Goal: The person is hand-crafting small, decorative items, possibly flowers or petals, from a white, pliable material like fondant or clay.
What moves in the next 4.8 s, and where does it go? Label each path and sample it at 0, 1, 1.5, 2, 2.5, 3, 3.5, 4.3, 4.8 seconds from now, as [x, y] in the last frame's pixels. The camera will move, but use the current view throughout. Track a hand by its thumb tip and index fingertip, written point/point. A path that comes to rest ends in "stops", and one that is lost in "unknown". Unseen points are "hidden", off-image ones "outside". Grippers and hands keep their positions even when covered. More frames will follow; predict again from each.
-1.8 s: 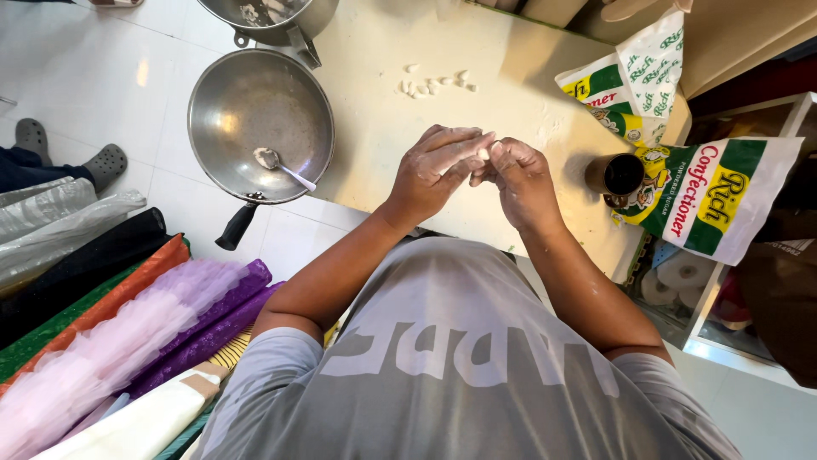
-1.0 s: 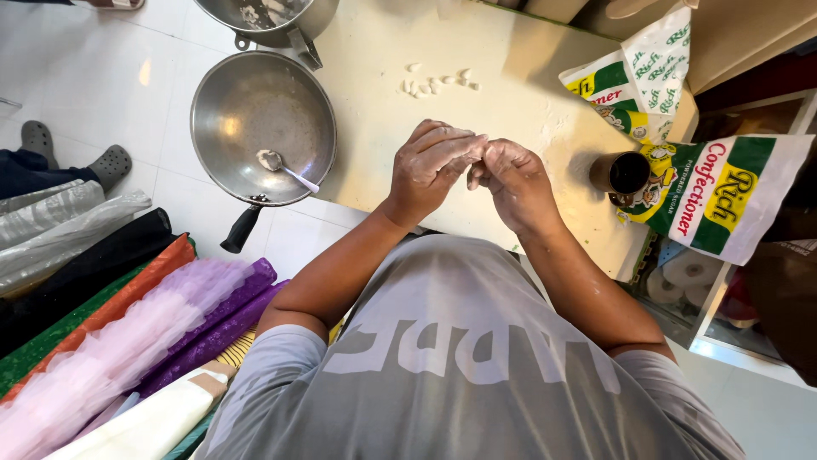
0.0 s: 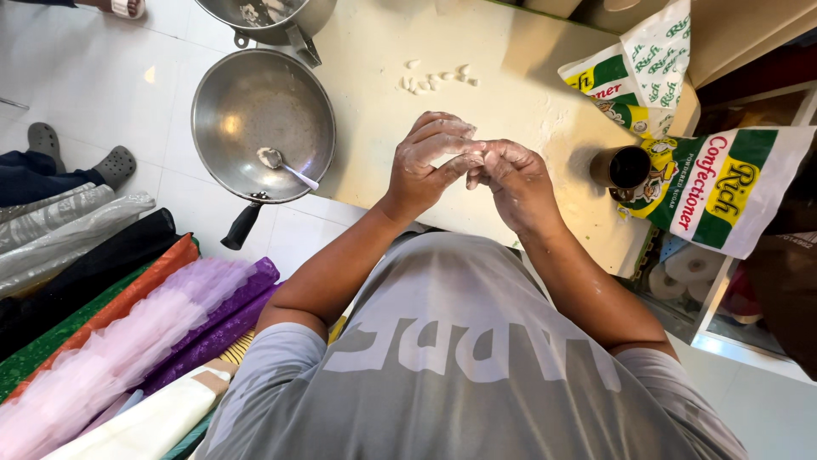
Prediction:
small white fondant petal: [481, 153] [489, 154] [498, 146] [491, 144] [486, 141] [484, 141] [475, 145] [473, 158] [482, 156]
left hand: [478, 156]/[480, 142] [486, 157]/[485, 143] [500, 155]/[503, 134] [487, 147]/[493, 132] [484, 147]/[490, 131] [477, 143]/[489, 130] [469, 146]/[478, 132] [468, 163]/[477, 146] [478, 164]/[486, 141]
right hand: [488, 153]/[477, 158] [492, 154]/[483, 162] [508, 148]/[498, 158] [504, 142]/[494, 150] [495, 148]/[489, 155] [500, 140]/[492, 155] [483, 150]/[474, 143] [475, 166]/[476, 153] [487, 164]/[489, 151]

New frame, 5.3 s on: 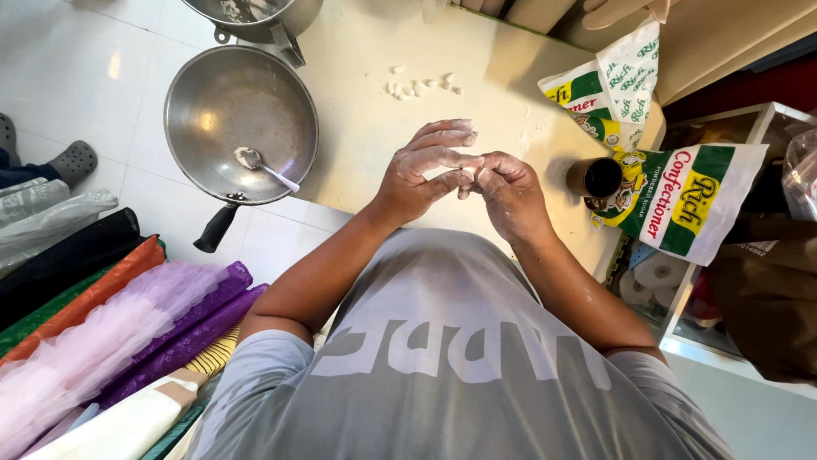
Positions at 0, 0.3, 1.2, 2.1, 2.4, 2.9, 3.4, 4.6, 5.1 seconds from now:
left hand: [472, 176]/[478, 159] [468, 170]/[475, 156] [462, 167]/[465, 145] [471, 174]/[473, 158] [468, 167]/[473, 155] [461, 155]/[466, 149] [463, 161]/[465, 141] [461, 167]/[458, 149] [461, 160]/[463, 147]
right hand: [478, 172]/[473, 172] [482, 169]/[472, 173] [473, 172]/[477, 158] [473, 171]/[473, 166] [484, 161]/[475, 172] [481, 159]/[471, 172] [477, 157]/[471, 160] stops

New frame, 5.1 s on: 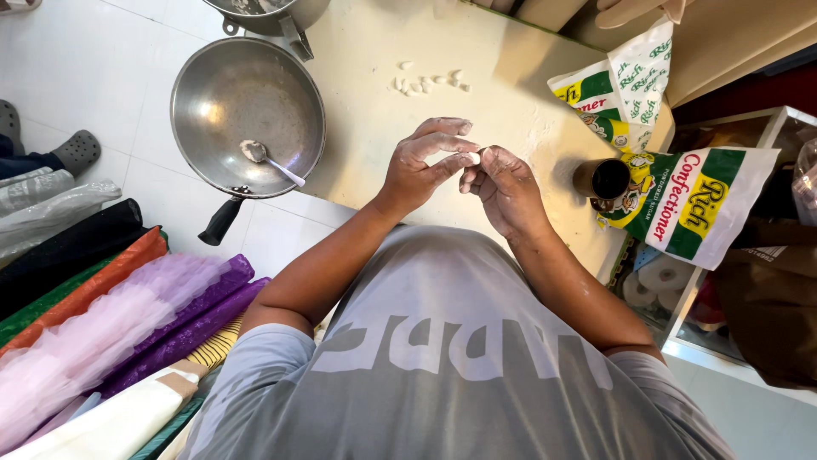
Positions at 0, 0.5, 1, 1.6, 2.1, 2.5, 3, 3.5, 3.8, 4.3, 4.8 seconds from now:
small white fondant petal: [474, 158] [472, 156] [471, 160] [471, 160] [476, 152] [433, 155] [398, 158] [461, 130] [466, 134] [493, 137] [509, 148]
left hand: [470, 158]/[473, 145] [469, 157]/[469, 145] [459, 153]/[466, 151] [468, 165]/[474, 148] [468, 153]/[475, 142] [397, 145]/[393, 124] [400, 163]/[397, 153] [469, 140]/[468, 116] [468, 143]/[469, 124] [485, 142]/[488, 125] [501, 153]/[503, 133]
right hand: [487, 151]/[476, 166] [480, 160]/[473, 163] [483, 157]/[472, 165] [484, 154]/[471, 167] [484, 151]/[479, 153] [472, 156]/[475, 140] [435, 175]/[435, 160] [474, 135]/[478, 125] [474, 142]/[485, 129] [493, 139]/[503, 130] [502, 148]/[514, 138]

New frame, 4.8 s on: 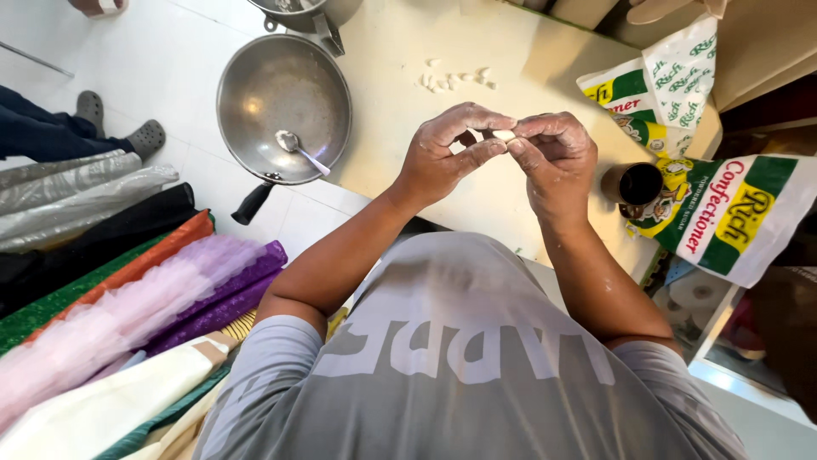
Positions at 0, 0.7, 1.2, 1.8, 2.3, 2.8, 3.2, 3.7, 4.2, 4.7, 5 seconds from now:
small white fondant petal: [503, 134] [493, 136] [481, 113] [445, 91] [431, 93] stops
tiny white fondant scrap: [437, 147] [437, 147] [437, 147] [437, 147] [437, 147] [452, 130] [477, 125] hidden hidden hidden hidden
open, crumpled confectioner's sugar bag: [655, 92] [655, 92] [655, 92] [655, 92] [655, 92] [655, 92] [655, 92] [647, 84] [646, 109] [661, 106] [671, 101]
left hand: [504, 143]/[508, 122] [494, 140]/[500, 123] [476, 110]/[481, 101] [451, 98]/[450, 88] [433, 95]/[430, 88] [423, 115]/[427, 113] [478, 138]/[479, 127] [463, 131]/[449, 142] [456, 135]/[443, 144] [449, 139]/[434, 149] [452, 143]/[439, 151]
right hand: [513, 140]/[526, 131] [512, 140]/[526, 131] [488, 119]/[501, 110] [494, 112]/[495, 107] [479, 160]/[479, 151] [453, 133]/[455, 132] [487, 132]/[493, 119] [633, 91]/[635, 91] [672, 125]/[660, 124] [655, 126]/[685, 112] [656, 129]/[680, 82]

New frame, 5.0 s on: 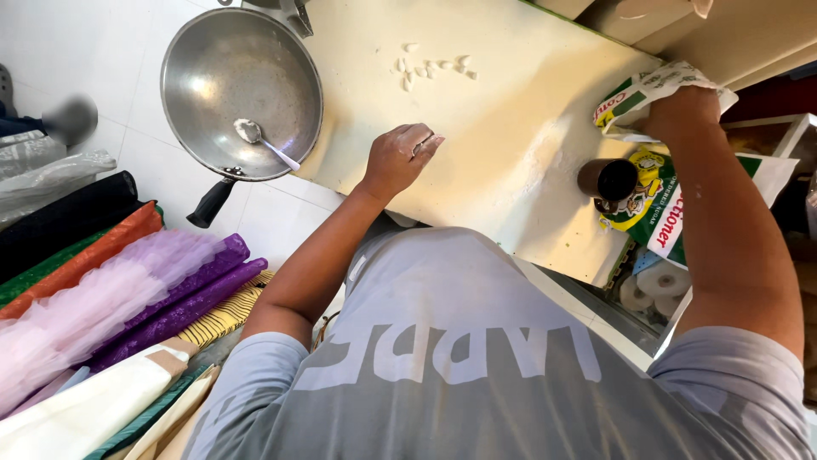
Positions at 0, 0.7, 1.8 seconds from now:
open, crumpled confectioner's sugar bag: [648, 98] [631, 107] [637, 108]
large white fondant lump: hidden [622, 110] [485, 142]
left hand: [438, 139]/[423, 146] [500, 142]/[497, 142] [484, 142]/[480, 140]
right hand: [632, 125]/[656, 78] [618, 125]/[621, 96] [478, 156]/[490, 131]

